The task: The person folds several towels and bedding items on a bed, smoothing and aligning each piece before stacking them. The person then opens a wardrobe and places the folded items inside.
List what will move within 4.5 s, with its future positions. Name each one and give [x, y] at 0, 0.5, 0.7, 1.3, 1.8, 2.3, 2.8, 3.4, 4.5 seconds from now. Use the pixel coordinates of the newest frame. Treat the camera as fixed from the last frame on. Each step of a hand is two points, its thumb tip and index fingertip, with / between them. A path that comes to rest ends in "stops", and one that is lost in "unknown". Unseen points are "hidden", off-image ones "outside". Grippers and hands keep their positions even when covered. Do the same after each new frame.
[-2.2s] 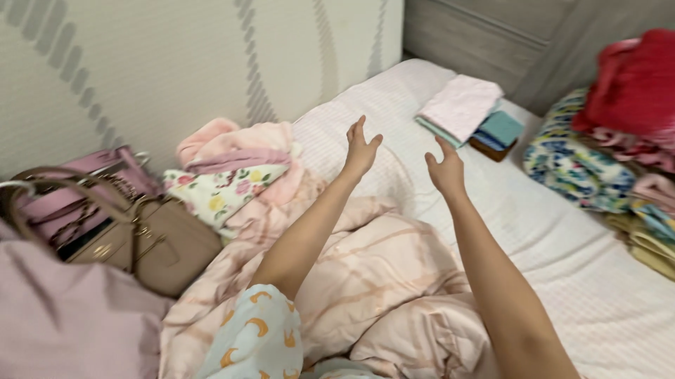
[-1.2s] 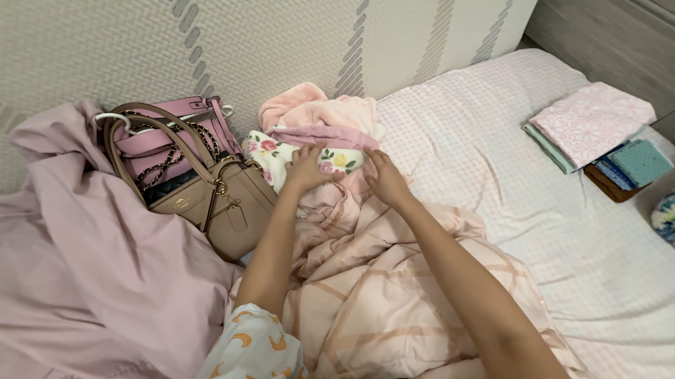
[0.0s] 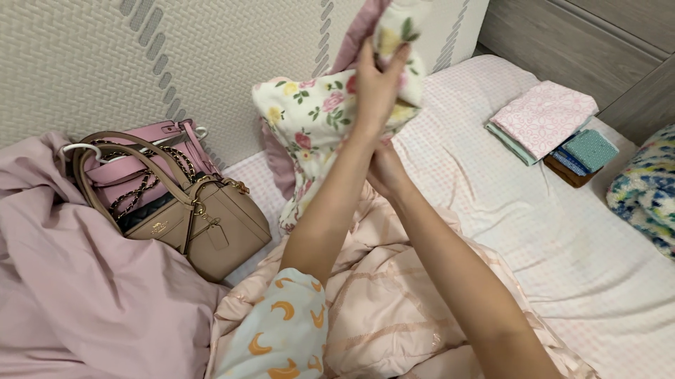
floral towel with pink backing: [332, 105] [412, 104] [455, 121] [553, 193] [568, 282] [563, 293] [545, 283] [558, 291] outside
left hand: [407, 47]/[395, 36] [427, 110]/[381, 75] [462, 154]/[418, 105] [551, 233]/[537, 192] [516, 274]/[503, 255] [497, 222]/[483, 200] [474, 232]/[458, 195] [528, 204]/[526, 212] [587, 166]/[593, 172]
right hand: [365, 141]/[357, 135] [498, 98]/[473, 76] [572, 109]/[552, 83] outside outside outside [593, 284]/[633, 307] outside outside

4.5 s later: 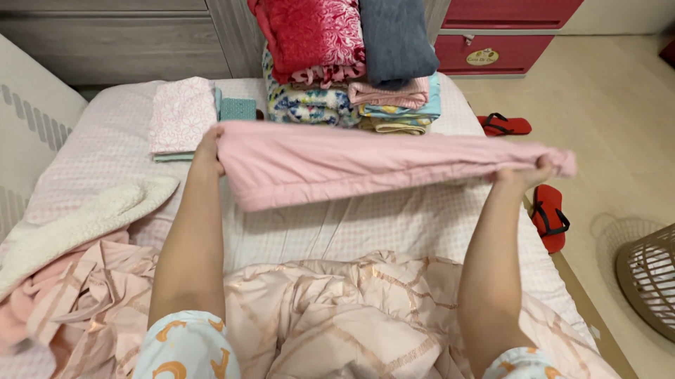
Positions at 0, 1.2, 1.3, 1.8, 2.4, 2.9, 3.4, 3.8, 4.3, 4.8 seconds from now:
floral towel with pink backing: [369, 163] [338, 196] [336, 188] [336, 168] [333, 159] [341, 163] [335, 165] [336, 164] [369, 178] [345, 158]
left hand: [223, 128]/[234, 127] [215, 197]/[222, 197] [209, 183]/[215, 180] [205, 147]/[202, 139] [213, 149]/[200, 143] [263, 161]/[249, 148] [364, 203]/[353, 169] [362, 193]/[370, 181] [395, 214]/[401, 195] [336, 171]/[340, 163]
right hand: [549, 155]/[545, 141] [485, 184]/[481, 185] [485, 171]/[479, 170] [475, 123]/[462, 117] [443, 124]/[440, 123] [420, 154]/[430, 139] [437, 167]/[456, 171] [450, 158]/[442, 161] [488, 153]/[476, 145] [395, 115]/[382, 107]

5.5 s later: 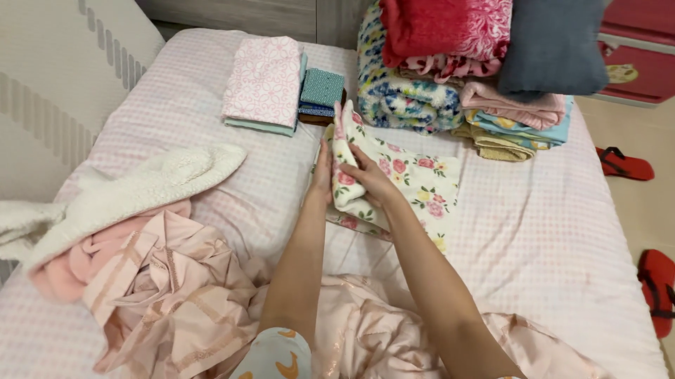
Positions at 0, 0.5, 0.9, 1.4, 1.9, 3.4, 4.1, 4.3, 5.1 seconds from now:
floral towel with pink backing: [388, 184] [381, 185] [379, 184] [374, 187] [369, 199] [346, 192] [327, 186] [329, 188] [331, 202]
left hand: [322, 141]/[346, 140] [327, 168]/[322, 163] [312, 173]/[300, 164] [323, 184]/[302, 176] [316, 193]/[292, 179] [349, 154]/[357, 159] [303, 162]/[292, 158] [300, 166]/[291, 163] [303, 181]/[292, 184]
right hand: [340, 166]/[345, 143] [333, 179]/[331, 173] [319, 196]/[316, 188] [394, 199]/[396, 188] [429, 220]/[440, 217] [360, 200]/[366, 157] [316, 192]/[322, 159] [309, 194]/[320, 163] [319, 212]/[327, 183]

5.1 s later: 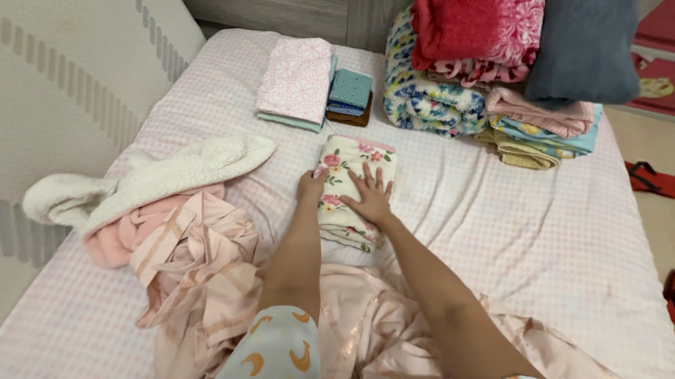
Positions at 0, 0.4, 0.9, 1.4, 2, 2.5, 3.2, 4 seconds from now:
floral towel with pink backing: [355, 192] [353, 188] [338, 147] [302, 35] [300, 41] [298, 51] [303, 69] [303, 69]
peach pillowcase with copper lines: [200, 263] [200, 263] [200, 263] [200, 263] [200, 263] [200, 263] [200, 263] [198, 282]
left hand: [329, 171]/[318, 175] [335, 188]/[332, 198] [309, 160]/[321, 158] [271, 64]/[274, 37] [272, 61]/[267, 42] [265, 78]/[259, 79] [198, 142]/[188, 131] [181, 250]/[164, 236]
right hand: [343, 202]/[352, 175] [380, 203]/[398, 191] [369, 166]/[376, 146] [329, 69]/[348, 36] [321, 70]/[339, 41] [315, 92]/[324, 68] [264, 160]/[260, 144] [205, 264]/[199, 224]

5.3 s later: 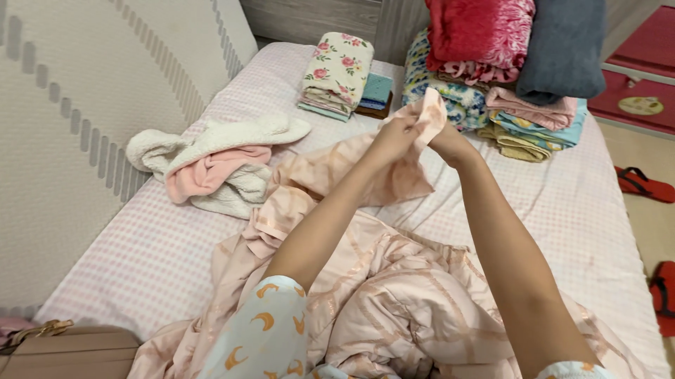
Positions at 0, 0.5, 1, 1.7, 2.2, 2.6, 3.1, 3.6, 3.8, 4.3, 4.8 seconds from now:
peach pillowcase with copper lines: [359, 168] [400, 177] [410, 185] [466, 196] [465, 184] [488, 134] [555, 84] [472, 184] [464, 197] [459, 203] [471, 199]
left hand: [425, 124]/[425, 124] [437, 164]/[437, 149] [451, 176]/[451, 166] [410, 199]/[400, 208] [402, 151]/[405, 142] [399, 43]/[402, 32] [411, 13]/outside [374, 177]/[379, 174] [364, 202]/[362, 200] [366, 206]/[356, 210] [366, 141]/[367, 138]
right hand: [411, 131]/[406, 117] [455, 147]/[447, 135] [467, 169]/[463, 163] [613, 145]/[610, 140] [651, 153]/[651, 148] outside outside [619, 224]/[607, 227] [583, 246]/[572, 257] [592, 261]/[578, 270] [639, 220]/[641, 217]

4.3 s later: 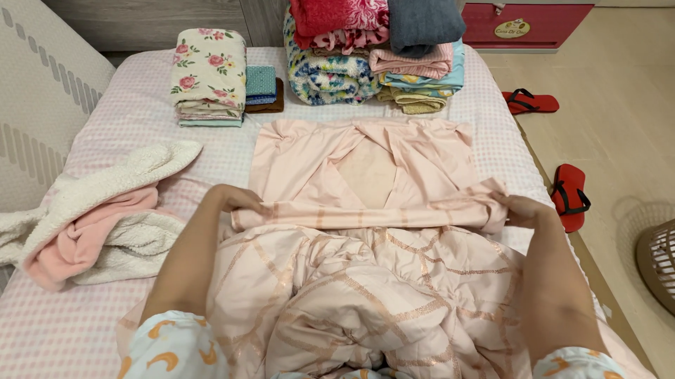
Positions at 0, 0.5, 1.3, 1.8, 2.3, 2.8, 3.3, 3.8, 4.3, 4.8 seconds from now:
peach pillowcase with copper lines: [367, 177] [376, 169] [363, 129] [358, 146] [361, 153] [363, 150] [359, 150] [361, 150] [317, 137] [300, 131]
left hand: [271, 215]/[268, 219] [250, 145]/[252, 140] [239, 84]/[239, 85] [255, 100]/[240, 103] [270, 137]/[262, 144] [248, 133]/[238, 126] [368, 137]/[358, 120] [362, 144]/[354, 135] [285, 106]/[305, 104] [243, 108]/[251, 113]
right hand: [491, 193]/[485, 203] [518, 143]/[520, 139] [487, 79]/[487, 76] [467, 108]/[476, 112] [457, 145]/[461, 150] [476, 148]/[488, 144] [465, 154]/[473, 150] [464, 138]/[457, 147] [340, 90]/[336, 93] [250, 141]/[257, 111]

